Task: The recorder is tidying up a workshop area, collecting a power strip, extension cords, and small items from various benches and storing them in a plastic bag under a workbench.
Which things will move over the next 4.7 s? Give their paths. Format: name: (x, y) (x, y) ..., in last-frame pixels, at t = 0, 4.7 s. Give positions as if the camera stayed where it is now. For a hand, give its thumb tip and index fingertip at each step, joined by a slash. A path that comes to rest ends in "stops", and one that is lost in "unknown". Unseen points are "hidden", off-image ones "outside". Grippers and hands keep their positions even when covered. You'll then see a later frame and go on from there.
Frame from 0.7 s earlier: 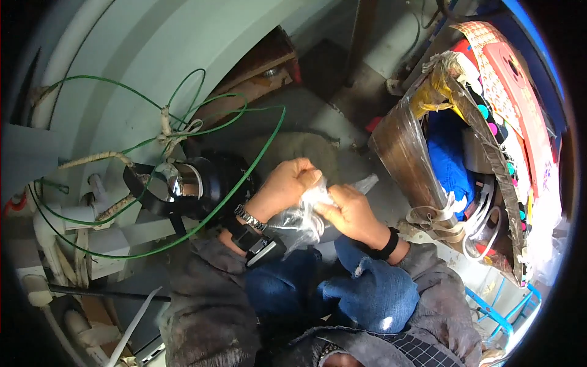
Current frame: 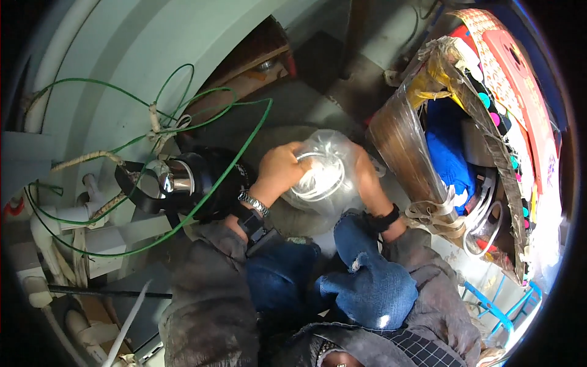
left hand: (312, 163)/(303, 147) (71, 223)/(33, 247)
right hand: (345, 162)/(344, 146) (264, 172)/(262, 161)

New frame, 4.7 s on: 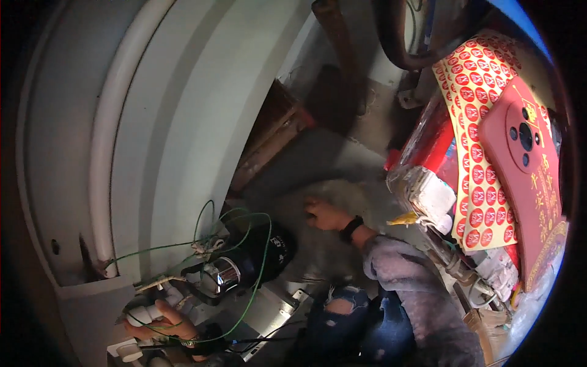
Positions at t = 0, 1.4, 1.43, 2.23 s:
left hand: (156, 301)/(124, 317) (278, 336)/(270, 335) (284, 338)/(277, 338) unknown
right hand: (310, 222)/(307, 210) outside/(347, 365) outside unknown

